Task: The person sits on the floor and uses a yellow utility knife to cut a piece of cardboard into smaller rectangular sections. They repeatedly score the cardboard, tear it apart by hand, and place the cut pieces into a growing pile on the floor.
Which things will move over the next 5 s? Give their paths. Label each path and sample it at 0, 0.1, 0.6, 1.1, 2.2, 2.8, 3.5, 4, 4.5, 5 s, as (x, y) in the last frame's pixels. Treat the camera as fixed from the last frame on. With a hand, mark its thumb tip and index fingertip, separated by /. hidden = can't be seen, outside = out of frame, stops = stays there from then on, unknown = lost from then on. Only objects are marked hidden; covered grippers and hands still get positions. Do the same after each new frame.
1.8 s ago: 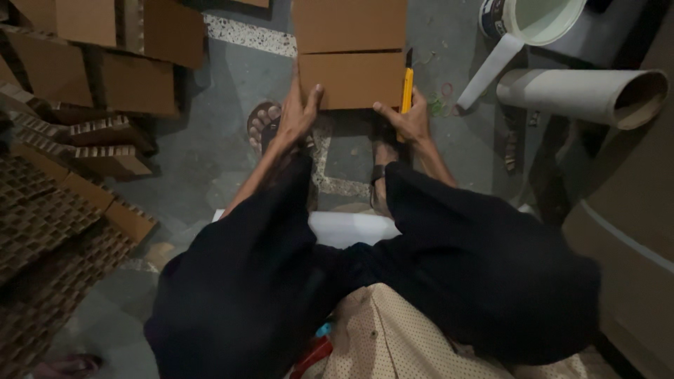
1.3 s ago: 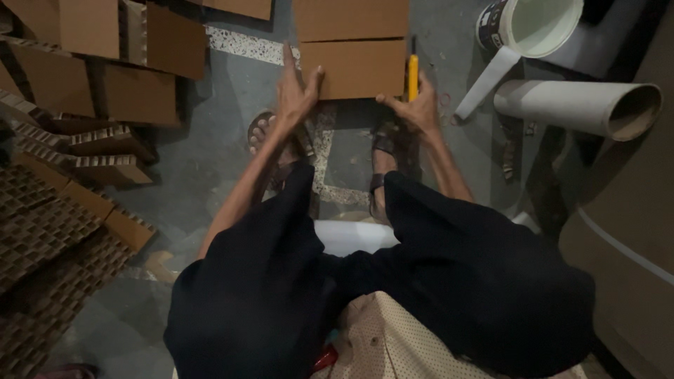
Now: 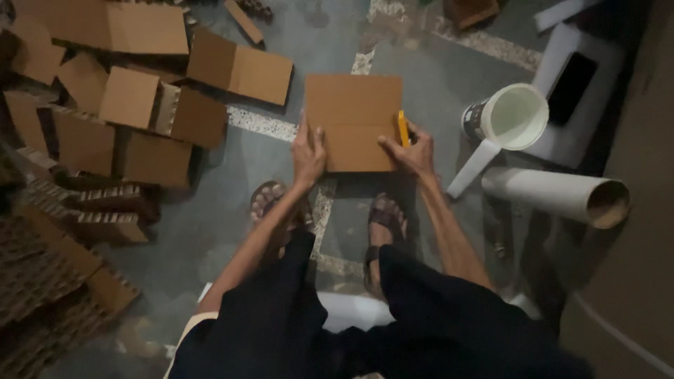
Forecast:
yellow utility knife: (403, 130) (405, 131) (402, 127) (405, 128) (406, 128) (470, 84) (370, 112) (359, 112) (393, 111) (403, 140)
left hand: (320, 128)/(304, 110) (320, 131)/(304, 111) (319, 132)/(307, 111) (322, 132)/(308, 111) (343, 179)/(335, 115) (342, 182)/(333, 121) (342, 187)/(342, 121) (323, 191)/(338, 115) (350, 171)/(340, 116) (336, 147)/(344, 112)
right hand: (382, 139)/(396, 119) (383, 140)/(397, 119) (381, 138)/(395, 119) (384, 139)/(397, 118) (386, 140)/(401, 121) (461, 93)/(476, 72) (367, 123)/(373, 102) (357, 114)/(362, 95) (382, 116)/(398, 104) (385, 139)/(400, 148)

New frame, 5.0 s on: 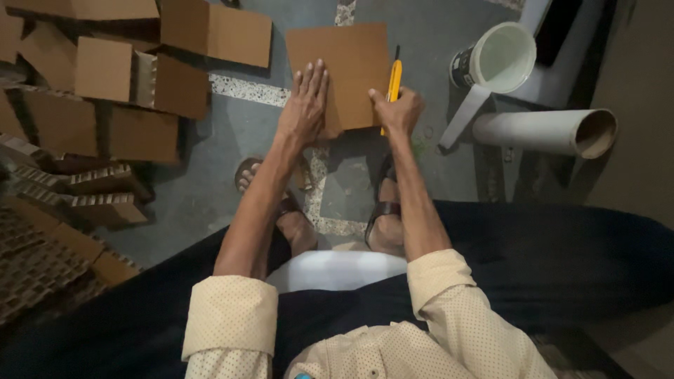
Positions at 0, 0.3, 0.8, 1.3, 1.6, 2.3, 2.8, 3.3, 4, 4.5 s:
yellow utility knife: (393, 88) (392, 86) (398, 85) (401, 87) (401, 83) (403, 83) (408, 76) (351, 54) (348, 42) (345, 33)
left hand: (322, 103)/(326, 61) (339, 110)/(328, 65) (333, 92)/(329, 64) (327, 88)/(301, 80) (326, 85)/(300, 77) (340, 98)/(321, 49) (335, 100)/(324, 51) (326, 85)/(325, 49) (335, 99)/(327, 51) (332, 90)/(326, 52)
right hand: (373, 89)/(390, 98) (372, 89)/(387, 101) (374, 88)/(392, 90) (372, 91)/(390, 92) (373, 90)/(388, 90) (374, 90)/(390, 87) (392, 75)/(410, 68) (350, 60)/(358, 32) (346, 48)/(352, 22) (344, 44)/(347, 28)

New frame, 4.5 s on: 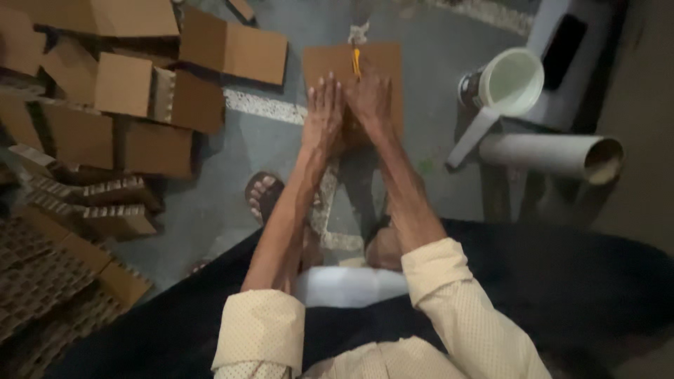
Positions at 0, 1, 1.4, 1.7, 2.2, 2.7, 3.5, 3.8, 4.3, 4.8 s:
yellow utility knife: (357, 64) (363, 166) (372, 176) (374, 97) (368, 81) (367, 79) (368, 79) (368, 76) (366, 67) (368, 74)
left hand: (341, 114)/(338, 80) (348, 137)/(336, 76) (347, 149)/(352, 85) (341, 121)/(354, 82) (344, 123)/(353, 86) (343, 145)/(351, 87) (343, 145)/(349, 92) (346, 149)/(349, 90) (343, 144)/(352, 94) (349, 146)/(352, 87)
right hand: (356, 74)/(359, 59) (360, 177)/(368, 152) (370, 184)/(378, 156) (368, 103)/(376, 79) (366, 86)/(373, 60) (366, 86)/(374, 62) (367, 85)/(375, 59) (367, 84)/(374, 57) (364, 74)/(369, 52) (369, 82)/(370, 63)

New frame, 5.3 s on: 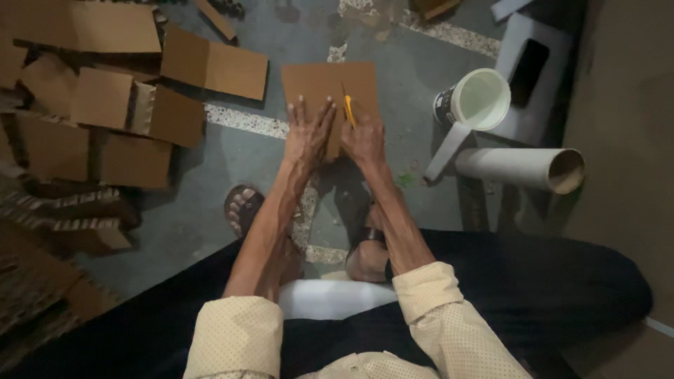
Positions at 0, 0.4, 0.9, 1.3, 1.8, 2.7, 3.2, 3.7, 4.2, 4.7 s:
yellow utility knife: (350, 113) (351, 135) (356, 156) (357, 174) (357, 182) (354, 97) (350, 86) (348, 82) (354, 132) (354, 171)
left hand: (323, 136)/(334, 100) (324, 134)/(335, 96) (321, 141)/(337, 101) (329, 161)/(333, 104) (331, 163)/(333, 103) (332, 150)/(335, 100) (334, 155)/(334, 101) (326, 145)/(334, 105) (327, 151)/(333, 106) (331, 162)/(334, 105)
right hand: (348, 119)/(352, 99) (353, 143)/(353, 124) (357, 164)/(358, 142) (356, 182)/(359, 159) (357, 190)/(361, 166) (353, 102)/(359, 81) (350, 96)/(356, 74) (338, 90)/(349, 83) (354, 140)/(356, 131) (353, 179)/(358, 157)

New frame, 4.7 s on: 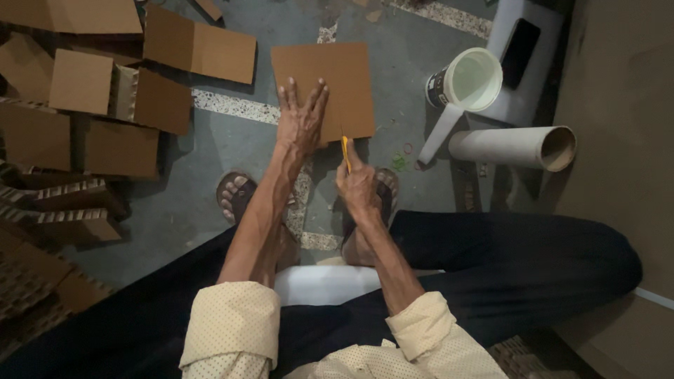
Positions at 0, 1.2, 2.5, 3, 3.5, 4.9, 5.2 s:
yellow utility knife: (347, 155) (337, 87) (339, 154) (339, 204) stops
brown honeycomb cardboard panel: (323, 93) (325, 94) (325, 94) (329, 93) (332, 88) (369, 134) (378, 132)
left hand: (323, 147)/(323, 88) (314, 114)/(320, 84) (320, 116)/(320, 74) (326, 149)/(322, 82) (330, 143)/(327, 79) (386, 145)/(380, 131) (393, 148)/(388, 137)
right hand: (345, 164)/(349, 140) (333, 91)/(342, 70) (338, 167)/(342, 147) (346, 167)/(358, 172) (372, 126)/(385, 120) (389, 122)/(395, 108) (433, 104)/(422, 109)

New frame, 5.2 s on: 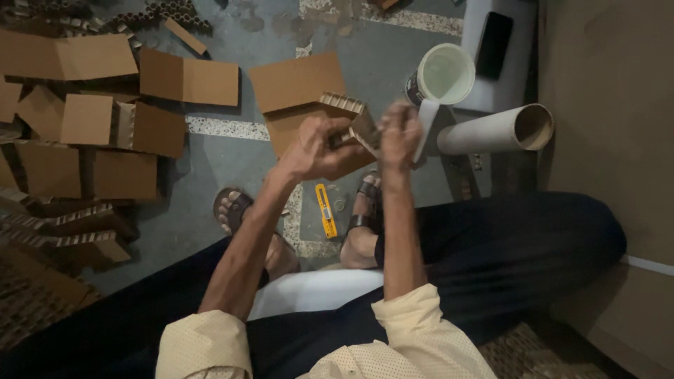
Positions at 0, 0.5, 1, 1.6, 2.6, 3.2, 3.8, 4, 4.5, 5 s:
brown honeycomb cardboard panel: (339, 135) (325, 147) (287, 108) (171, 58) stops
brown honeycomb cardboard panel: (299, 105) (299, 105) (299, 105) (299, 105) (335, 124) (336, 110) (318, 114) (300, 122) (164, 67) (112, 78)
left hand: (357, 149)/(352, 140) (329, 154)/(321, 138) (280, 114)/(275, 93) (294, 122)/(273, 58) (346, 115)/(336, 104) (351, 118)/(347, 103) (320, 120)/(318, 85) (300, 120)/(304, 93) (146, 76)/(122, 53) (303, 133)/(278, 70)
right hand: (396, 105)/(389, 112) (373, 105)/(382, 88) (367, 134)/(377, 123) (346, 156)/(355, 141) (377, 107)/(366, 105) (361, 100)/(368, 90) (436, 95)/(442, 92) (373, 124)/(393, 66) (320, 205)/(338, 197) (322, 207)/(333, 201)

